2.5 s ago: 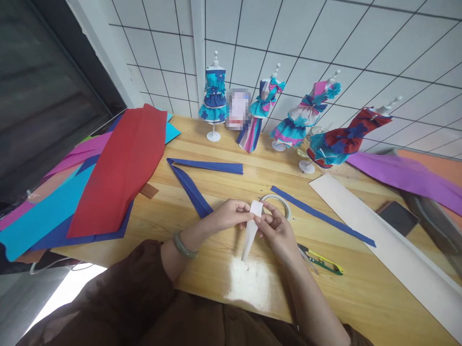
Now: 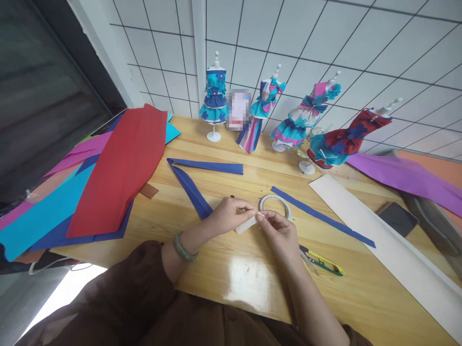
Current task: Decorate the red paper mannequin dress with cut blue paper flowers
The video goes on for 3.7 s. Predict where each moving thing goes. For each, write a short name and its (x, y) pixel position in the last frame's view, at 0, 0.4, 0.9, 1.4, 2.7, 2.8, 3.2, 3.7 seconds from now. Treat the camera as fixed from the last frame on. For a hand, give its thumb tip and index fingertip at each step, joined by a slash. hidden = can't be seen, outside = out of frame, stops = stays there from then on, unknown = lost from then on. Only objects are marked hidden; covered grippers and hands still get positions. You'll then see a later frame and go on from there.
small white paper strip: (247, 224) (249, 224) (252, 223) (253, 225) (252, 214) (252, 213) (255, 203) (248, 203)
left hand: (256, 212)/(259, 215) (258, 212)/(257, 217) (260, 224)/(258, 222) (261, 232)/(258, 229) (255, 217)/(251, 218) (254, 214)/(251, 214) (259, 210)/(258, 208) (258, 212)/(256, 212)

